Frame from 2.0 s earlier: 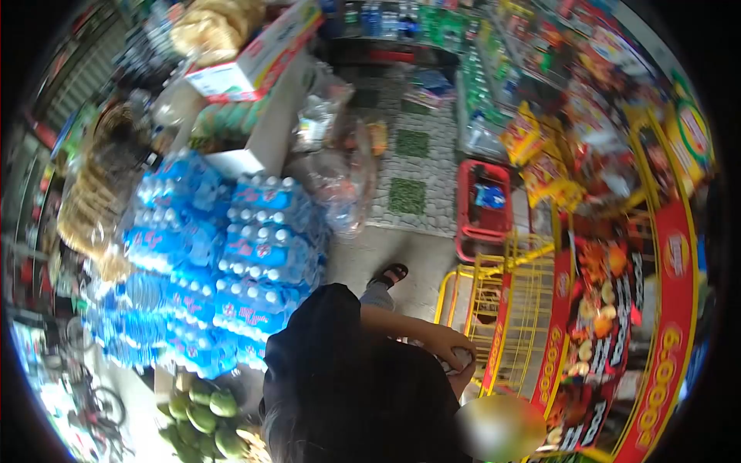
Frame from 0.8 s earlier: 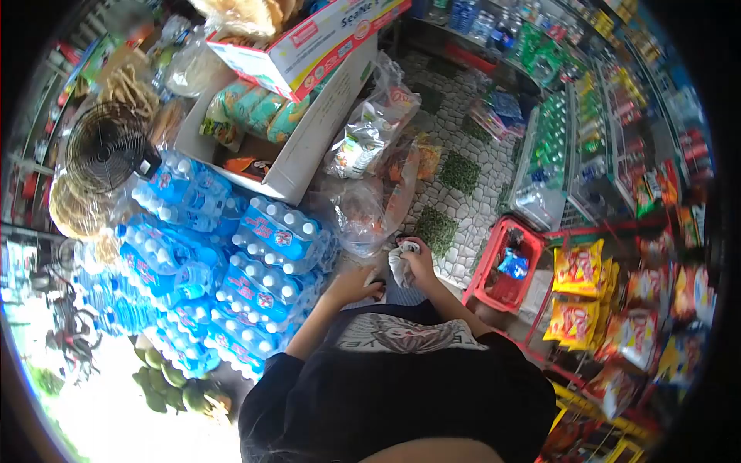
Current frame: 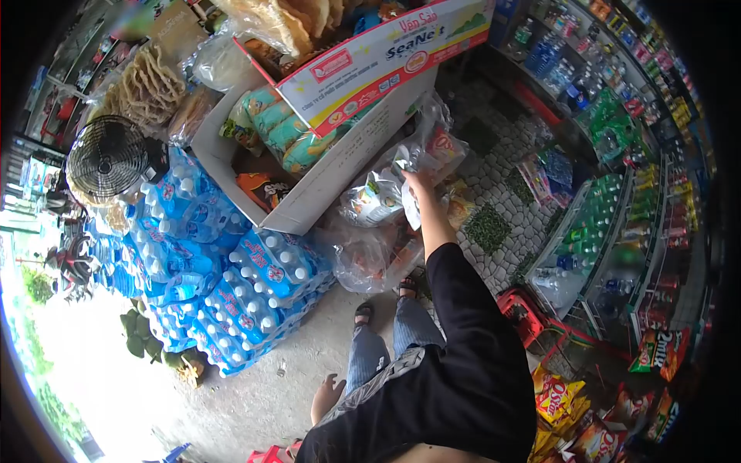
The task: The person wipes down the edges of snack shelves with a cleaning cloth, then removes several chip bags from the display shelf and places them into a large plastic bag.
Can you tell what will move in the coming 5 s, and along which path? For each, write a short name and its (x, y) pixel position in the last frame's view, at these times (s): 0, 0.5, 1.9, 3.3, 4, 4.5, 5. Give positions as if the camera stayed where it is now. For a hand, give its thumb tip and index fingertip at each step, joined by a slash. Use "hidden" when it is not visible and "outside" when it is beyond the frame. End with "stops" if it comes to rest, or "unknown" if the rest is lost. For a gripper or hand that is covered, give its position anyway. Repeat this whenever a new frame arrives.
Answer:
grey-white cleaning cloth: (411, 206) (365, 284) (288, 256) (245, 276) stops
large clear plastic bag of chip packets: (399, 174) (375, 216) (242, 396) (319, 359) (345, 321) (356, 296) (387, 316)
left hand: (344, 381)/(334, 374) (315, 366)/(308, 357) (198, 424)/(198, 418) (300, 383)/(284, 367) (343, 313)/(343, 311) (375, 311)/(373, 308) (310, 411)/(307, 408)
right hand: (400, 174)/(414, 173) (339, 284)/(343, 283) (267, 261)/(257, 264) (279, 366)/(283, 369) (352, 257)/(359, 257) (403, 227)/(402, 226) (504, 215)/(504, 215)

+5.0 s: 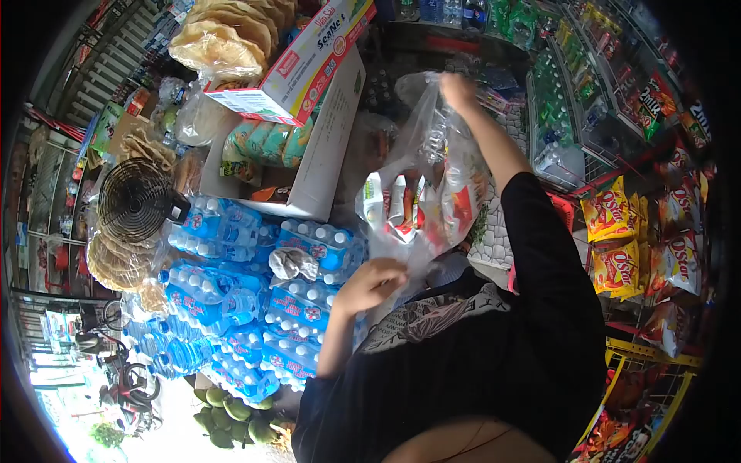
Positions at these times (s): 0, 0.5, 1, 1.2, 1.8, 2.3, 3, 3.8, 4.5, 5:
large clear plastic bag of chip packets: (419, 191) (426, 191) (445, 214) (448, 218) (512, 225) (567, 240) (567, 267) (562, 262) (549, 269) (550, 262)
red and white O'Star kimchi chip bag: hidden hidden hidden hidden (521, 232) (655, 281) (654, 332) (666, 331) (666, 329) (673, 319)
left hand: (401, 281)/(396, 282) (374, 289)/(370, 292) (423, 219)/(425, 222) (426, 223)/(433, 231) (493, 193)/(495, 207) (558, 192)/(553, 204) (577, 222)/(570, 230) (568, 217)/(561, 225) (555, 221)/(547, 226) (557, 221)/(550, 226)
right hand: (444, 78)/(447, 82) (462, 92)/(474, 100) (454, 158)/(455, 145) (464, 228)/(467, 221) (528, 225)/(526, 215) (664, 294)/(669, 291) (667, 345)/(669, 340) (690, 335)/(692, 333) (687, 328)/(691, 328) unknown

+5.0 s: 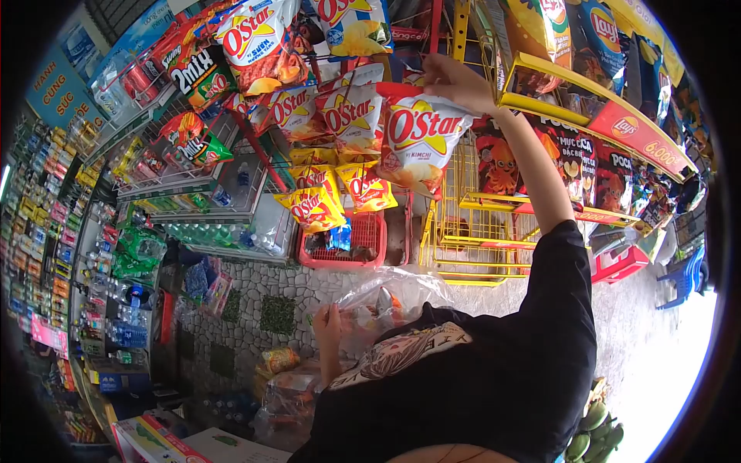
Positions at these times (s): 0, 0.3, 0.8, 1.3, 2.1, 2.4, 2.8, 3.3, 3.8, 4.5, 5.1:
large clear plastic bag of chip packets: (376, 307) (375, 311) (368, 314) (378, 306) (380, 293) (378, 286) (384, 280) (386, 267) (389, 264) (388, 274) (358, 317)
red and white O'Star kimchi chip bag: (421, 137) (421, 132) (421, 135) (439, 146) (430, 125) (433, 122) (438, 124) (433, 130) (436, 134) (429, 118) (426, 129)
left hand: (334, 306)/(341, 314) (332, 312)/(340, 321) (329, 315)/(336, 324) (337, 306)/(342, 315) (342, 294)/(346, 303) (345, 287)/(352, 296) (347, 283)/(351, 290) (351, 271)/(355, 278) (355, 270)/(358, 277) (346, 278)/(350, 286) (323, 320)/(330, 328)
right hand: (425, 91)/(426, 76) (434, 90)/(435, 74) (437, 94)/(442, 80) (434, 106)/(441, 99) (453, 118)/(435, 102) (454, 101)/(446, 86) (451, 101)/(450, 89) (451, 112)/(443, 106) (451, 118)/(442, 108) (441, 93)/(431, 81) (443, 77)/(436, 69)

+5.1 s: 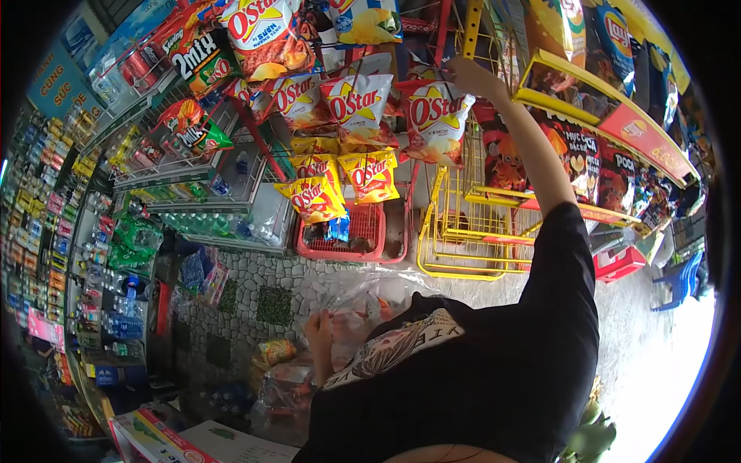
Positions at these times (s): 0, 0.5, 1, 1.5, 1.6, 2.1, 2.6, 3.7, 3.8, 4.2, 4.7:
red and white O'Star kimchi chip bag: (435, 120) (437, 114) (437, 114) (437, 114) (437, 114) (441, 122) (439, 119) (433, 115) (432, 109) (423, 100) (426, 104)
right hand: (451, 70)/(445, 61) (434, 57)/(434, 55) (430, 42)/(429, 41) (428, 48)/(419, 43) (440, 60)/(424, 50) (453, 89)/(436, 79) (449, 77)/(447, 74) (445, 73)/(443, 69) (447, 74)/(446, 70) (441, 67)/(440, 63) (440, 68)/(439, 64)

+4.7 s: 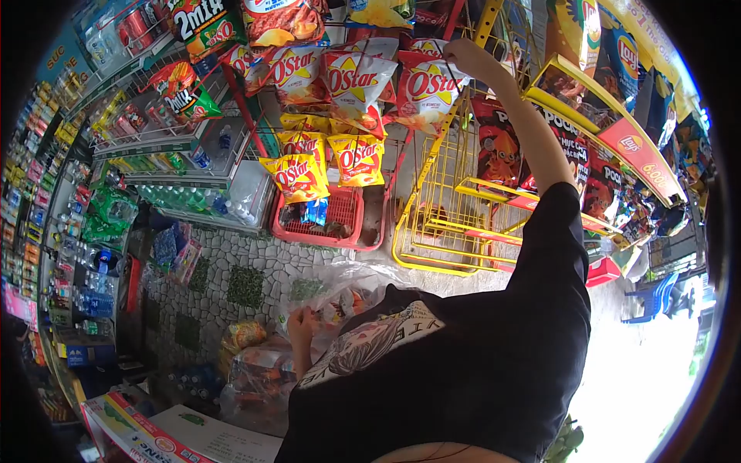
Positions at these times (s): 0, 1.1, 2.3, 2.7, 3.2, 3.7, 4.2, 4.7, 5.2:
large clear plastic bag of chip packets: (342, 299) (336, 300) (329, 309) (314, 327) (344, 338) (343, 351) (343, 357) (390, 331) (449, 308)
red and white O'Star kimchi chip bag: (427, 93) (426, 63) (429, 79) stops
red and white O'Star kimchi chip bag: hidden hidden hidden hidden (358, 335) (349, 351) (344, 319) (388, 272) (433, 297)
left hand: (307, 308)/(311, 315) (306, 314)/(311, 320) (300, 312)/(303, 317) (272, 333)/(279, 331) (299, 363)/(298, 355) (297, 370)/(297, 365) (294, 358)/(299, 362) (356, 321)/(363, 333) (410, 322)/(406, 312)
right hand: (447, 60)/(446, 56) (418, 49)/(425, 65) (379, 121)/(387, 111) (326, 350)/(318, 346) (350, 330)/(344, 326) (353, 346)/(345, 345) (382, 283)/(381, 279) (440, 261)/(431, 259) (467, 267)/(465, 262)

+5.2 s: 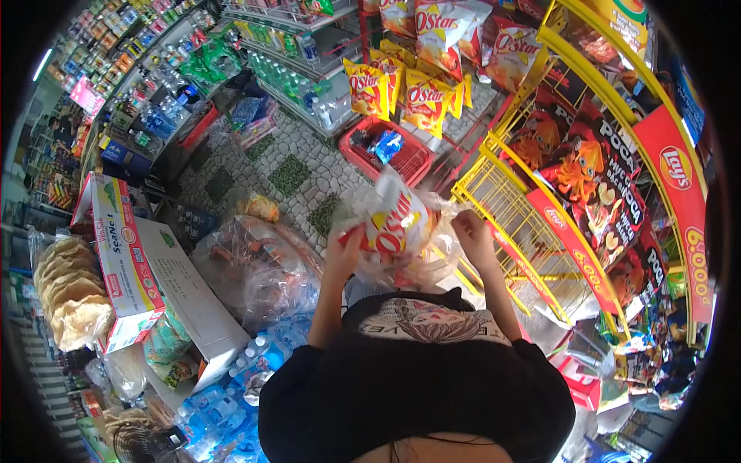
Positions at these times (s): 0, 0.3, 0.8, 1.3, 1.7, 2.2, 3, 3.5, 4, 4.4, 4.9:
large clear plastic bag of chip packets: (405, 249) (379, 237) (384, 229) (367, 209) (347, 217) (359, 226) (363, 223) (374, 226) stops
red and white O'Star kimchi chip bag: (396, 222) (407, 258) (393, 249) (447, 74) (476, 58) (486, 58) (480, 69) (472, 77) (475, 73) (478, 83) (496, 66)
left hand: (358, 226)/(363, 219) (397, 250)/(394, 246) (371, 222)/(375, 223) (330, 202)/(327, 212) (323, 210)/(318, 220) (329, 219)/(325, 231) (335, 218)/(332, 229) (341, 219)/(335, 231) stops
right hand: (450, 227)/(452, 222) (425, 243)/(422, 232) (412, 221)/(411, 216) (495, 63)/(491, 63) (509, 36)/(512, 33) (509, 35)/(515, 38) (509, 39)/(507, 44) (497, 43)/(499, 49) (499, 43)/(509, 41) (496, 56)/(509, 51) (514, 53)/(517, 42)

